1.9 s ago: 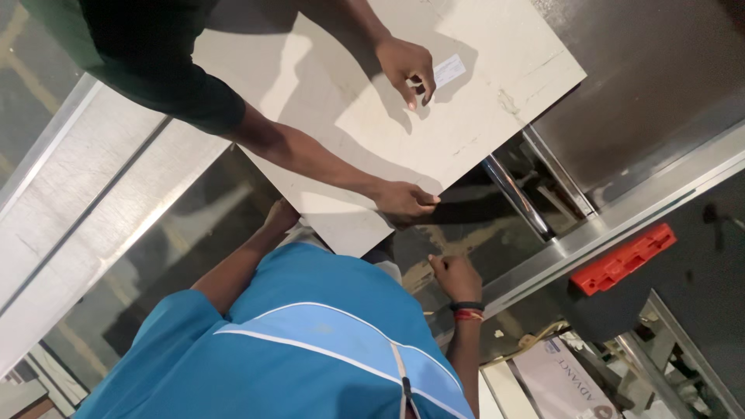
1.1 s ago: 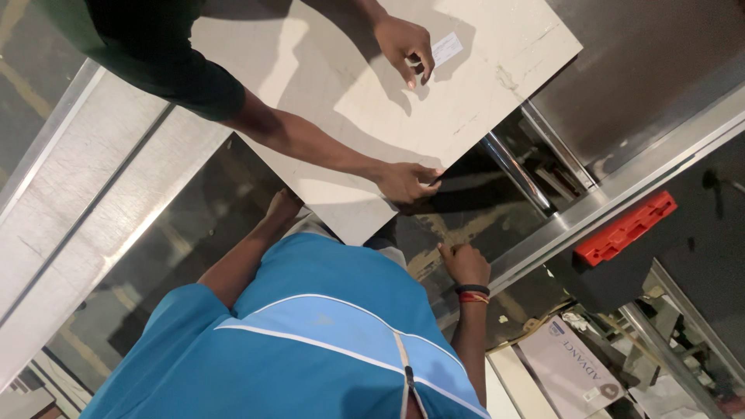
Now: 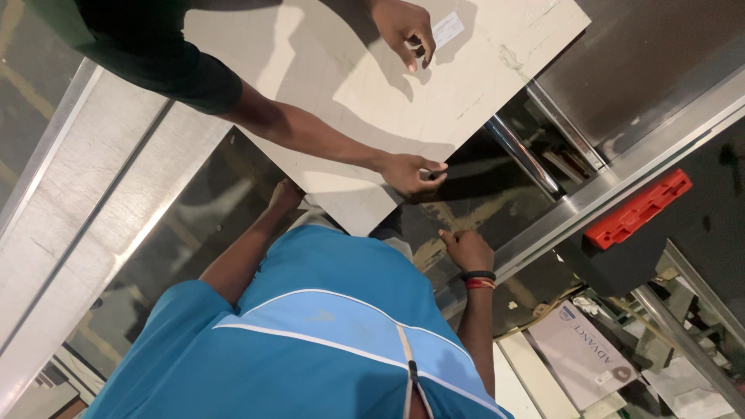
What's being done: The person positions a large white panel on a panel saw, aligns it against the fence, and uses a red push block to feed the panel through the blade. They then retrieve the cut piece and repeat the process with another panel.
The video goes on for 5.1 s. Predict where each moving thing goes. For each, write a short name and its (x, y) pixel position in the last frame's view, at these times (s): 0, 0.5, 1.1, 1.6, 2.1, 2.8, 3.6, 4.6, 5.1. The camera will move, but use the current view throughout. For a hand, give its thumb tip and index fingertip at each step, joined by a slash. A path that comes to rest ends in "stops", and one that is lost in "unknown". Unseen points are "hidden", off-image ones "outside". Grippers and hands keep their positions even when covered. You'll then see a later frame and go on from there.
large white panel: (388, 70) (388, 70) (388, 70) (388, 70) (388, 70) (368, 74) (393, 107) (425, 108) (408, 127)
left hand: (309, 184)/(305, 180) (306, 187)/(305, 183) (305, 188)/(305, 182) (306, 187)/(301, 180) (304, 186)/(304, 181) (308, 184)/(303, 186) (315, 172)/(307, 160) (340, 183)/(332, 158) (342, 175)/(357, 185)
right hand: (441, 232)/(451, 248) (440, 232)/(449, 250) (443, 232)/(453, 252) (442, 232)/(452, 249) (444, 231)/(455, 247) (442, 226)/(455, 242) (623, 288)/(617, 274) (621, 302)/(605, 281) (464, 315)/(441, 300)

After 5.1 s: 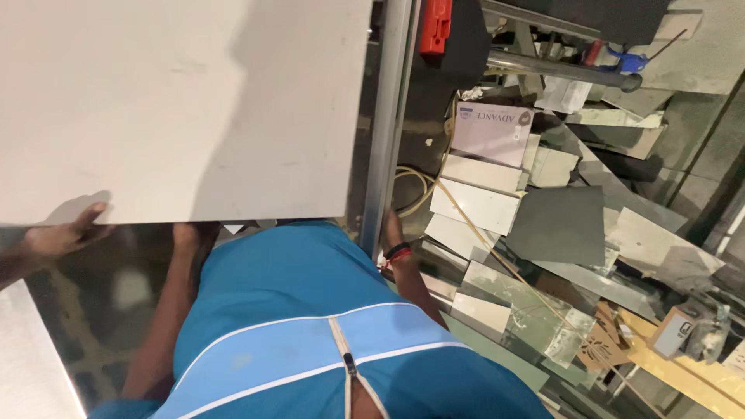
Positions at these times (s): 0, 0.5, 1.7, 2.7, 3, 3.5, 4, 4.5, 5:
large white panel: (180, 99) (181, 98) outside outside hidden hidden hidden hidden hidden
white sheet of paper: (236, 228) hidden (212, 112) (55, 64) outside (53, 139) (87, 130) (115, 224) (150, 334)
left hand: (183, 195)/(208, 187) (158, 187)/(183, 174) (172, 94)/(183, 89) unknown
right hand: (393, 199)/(368, 204) (392, 199)/(375, 197) (212, 7)/outside outside outside outside (254, 43)/outside (369, 173)/(399, 166) (364, 165)/(399, 149)

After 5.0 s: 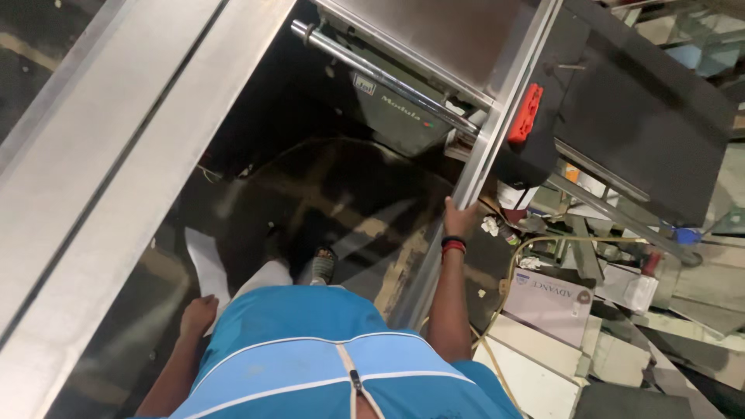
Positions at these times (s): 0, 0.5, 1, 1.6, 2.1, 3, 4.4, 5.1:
white sheet of paper: (208, 268) (191, 336) outside outside (264, 412) (371, 271) (369, 261) (365, 262)
left hand: (221, 291)/(217, 288) (203, 362)/(201, 354) outside outside outside/(286, 414) (403, 300)/(398, 300) (407, 272)/(397, 290) (407, 270)/(391, 286)
right hand: (448, 195)/(478, 197) (431, 215)/(468, 215) (401, 282)/(439, 276) (405, 282)/(433, 278) (402, 285)/(438, 259) (456, 291)/(448, 275) (486, 182)/(487, 179) (488, 183)/(496, 177)

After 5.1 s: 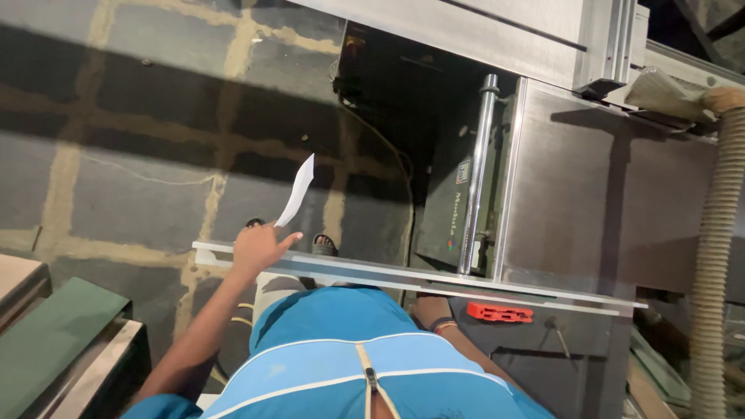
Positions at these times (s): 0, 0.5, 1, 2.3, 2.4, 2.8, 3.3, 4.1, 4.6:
white sheet of paper: (297, 194) (303, 199) (322, 207) (359, 213) (359, 213) (361, 216) stops
left hand: (300, 238)/(278, 231) (299, 237)/(275, 231) (319, 241)/(291, 240) (349, 241)/(332, 239) stops
right hand: (415, 312)/(423, 319) (453, 266)/(454, 283) (471, 242)/(466, 252) (478, 243)/(471, 249) stops

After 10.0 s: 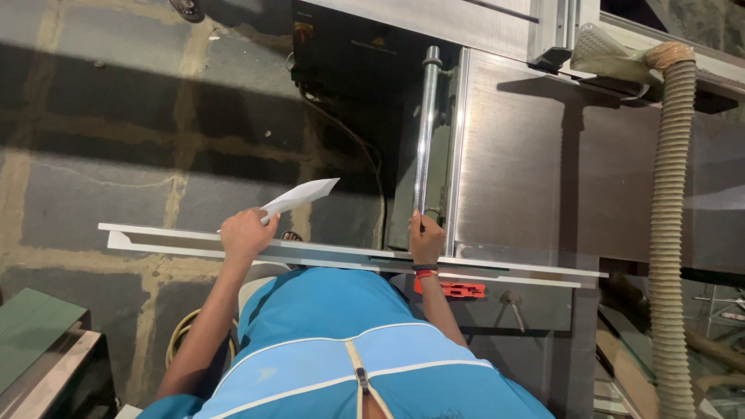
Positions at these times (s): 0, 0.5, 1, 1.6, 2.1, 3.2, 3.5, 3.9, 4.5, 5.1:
white sheet of paper: (298, 197) (299, 194) (302, 195) (291, 198) (292, 195) (298, 196) (295, 190) (295, 188) (282, 184) (268, 193)

